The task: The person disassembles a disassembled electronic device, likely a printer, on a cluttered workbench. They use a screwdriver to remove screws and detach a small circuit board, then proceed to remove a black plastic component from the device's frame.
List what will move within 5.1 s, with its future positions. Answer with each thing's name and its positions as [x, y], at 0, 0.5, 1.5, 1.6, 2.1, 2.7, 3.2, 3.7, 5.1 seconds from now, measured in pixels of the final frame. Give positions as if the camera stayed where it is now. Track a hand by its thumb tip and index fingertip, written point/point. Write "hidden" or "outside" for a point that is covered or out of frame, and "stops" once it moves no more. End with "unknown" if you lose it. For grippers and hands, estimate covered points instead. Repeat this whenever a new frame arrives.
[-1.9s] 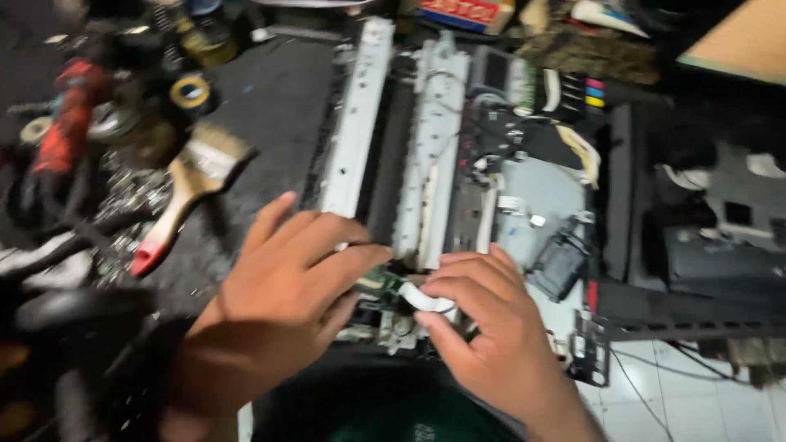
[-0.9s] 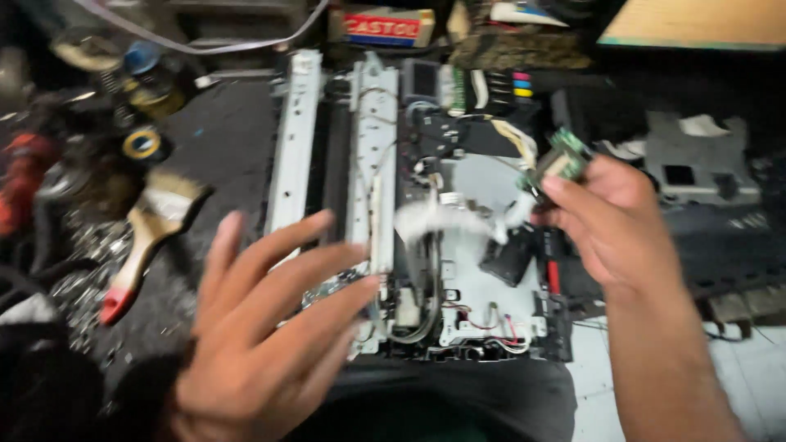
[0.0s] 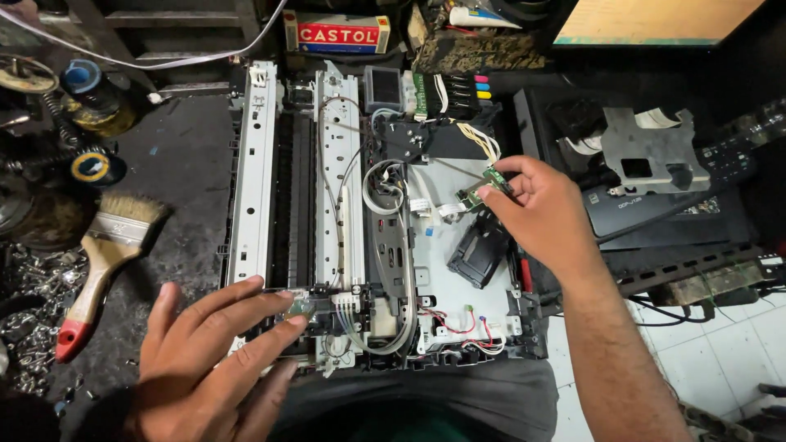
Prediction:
ink tube bundle with white connector: [408, 285] [408, 285] [398, 256] [399, 249] [399, 254] [403, 299] [409, 303] [401, 292] [406, 306]
black print head carriage: [314, 309] [314, 309] [336, 305] [337, 305] [337, 303] [325, 311] [330, 310] [331, 313] [318, 283]
left hand: [294, 366]/[302, 326] [289, 342]/[292, 296] [319, 328]/[327, 291] [319, 329]/[327, 290] [313, 327]/[328, 289] [308, 339]/[310, 277] [309, 339]/[311, 277] [304, 335]/[309, 288] [306, 333]/[311, 357]
right hand: [483, 190]/[491, 176] [500, 211]/[508, 171] [360, 353]/[373, 355] [361, 356]/[371, 356] [362, 352]/[368, 356] [412, 364]/[413, 367] [407, 381]/[406, 384] [375, 400]/[367, 380] [361, 359]/[356, 343]

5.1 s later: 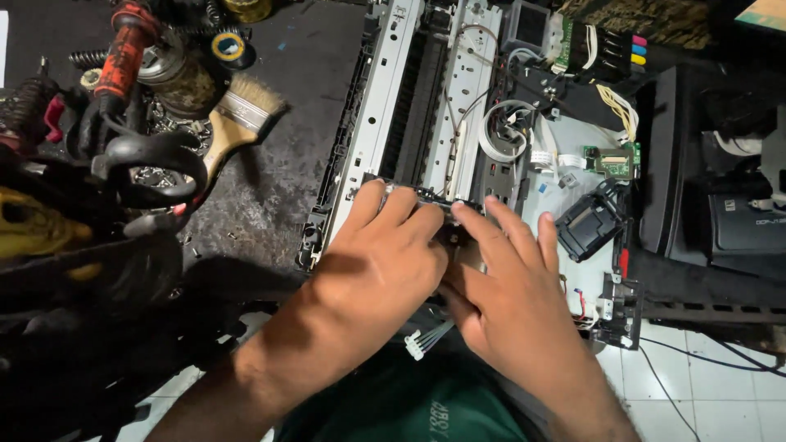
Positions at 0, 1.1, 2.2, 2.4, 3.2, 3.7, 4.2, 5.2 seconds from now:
black print head carriage: [426, 206] [411, 214] [415, 216] [416, 214] [426, 214] stops
thin dark drive belt: [467, 113] [467, 113] [453, 113] [450, 113] [461, 138] [476, 154] [461, 160] [471, 209]
left hand: [417, 246]/[414, 271] [378, 249]/[373, 260] [424, 279]/[425, 289] [432, 277]/[424, 282] [430, 294]/[440, 298] [432, 302]/[437, 303] [433, 337]/[468, 329] [446, 228]/[464, 211]
right hand: [448, 291]/[447, 275] [446, 291]/[450, 294] [450, 108]/[456, 111] [457, 106]/[460, 120] [477, 81]/[482, 10] [483, 58]/outside [523, 126]/[486, 118] [541, 174]/[510, 184]

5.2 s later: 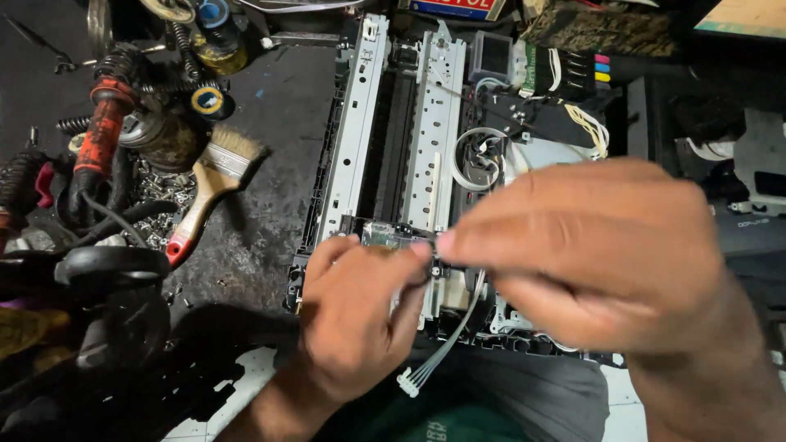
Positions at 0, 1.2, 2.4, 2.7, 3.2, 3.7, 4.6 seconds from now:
thin dark drive belt: [436, 248] [425, 167] [439, 235] [472, 258] [446, 251] [399, 262] [428, 284]
left hand: [414, 268]/[427, 254] [416, 347]/[411, 348] [482, 287]/[470, 282] [479, 270]/[464, 262] [478, 302]/[468, 265] [340, 254]/[312, 246] [425, 308]/[427, 280]
right hand: [483, 226]/[451, 241] [462, 92]/[438, 93] [442, 207]/[447, 225] [487, 258]/[476, 249] [451, 303]/[461, 311] [473, 293]/[453, 297] [451, 293]/[442, 297]

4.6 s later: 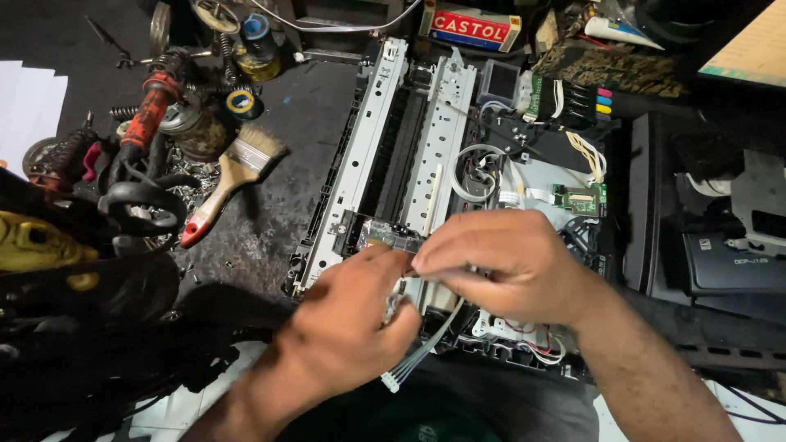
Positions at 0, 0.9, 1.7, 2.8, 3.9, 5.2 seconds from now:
thin dark drive belt: [413, 269] [421, 241] [426, 255] [439, 225] [423, 253] [417, 239]
left hand: [410, 295]/[415, 271] [416, 259]/[416, 239] [421, 248]/[431, 258] [344, 323]/[368, 317] [423, 275]/[429, 283] [410, 267]/[409, 211]
right hand: [430, 275]/[419, 273] [419, 236]/[408, 239] [424, 315]/[437, 255] [466, 196]/[465, 196] [433, 251]/[437, 252] [425, 234]/[421, 241]

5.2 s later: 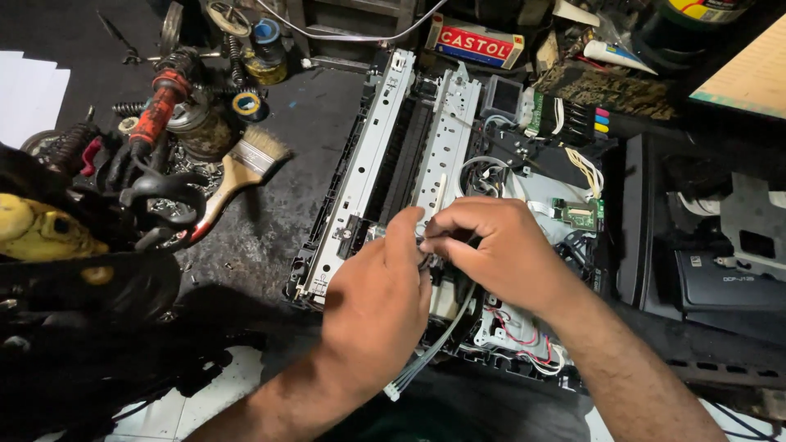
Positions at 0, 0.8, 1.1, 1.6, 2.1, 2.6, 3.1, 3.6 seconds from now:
black print head carriage: [373, 236] [373, 236] [373, 236] [373, 236] [373, 236] [392, 252] [381, 275] [377, 285]
left hand: [416, 274]/[418, 218] [440, 238]/[440, 261] [439, 260]/[433, 265] [393, 307]/[390, 309] [339, 250]/[328, 219] [340, 230]/[321, 225] [325, 253]/[321, 255] [319, 253]/[315, 256]
right hand: [433, 241]/[429, 247] [433, 237]/[433, 254] [444, 229]/[423, 224] [433, 219]/[428, 205] [446, 241]/[437, 213] [435, 291]/[435, 238] [430, 318]/[429, 263] [430, 332]/[428, 277]

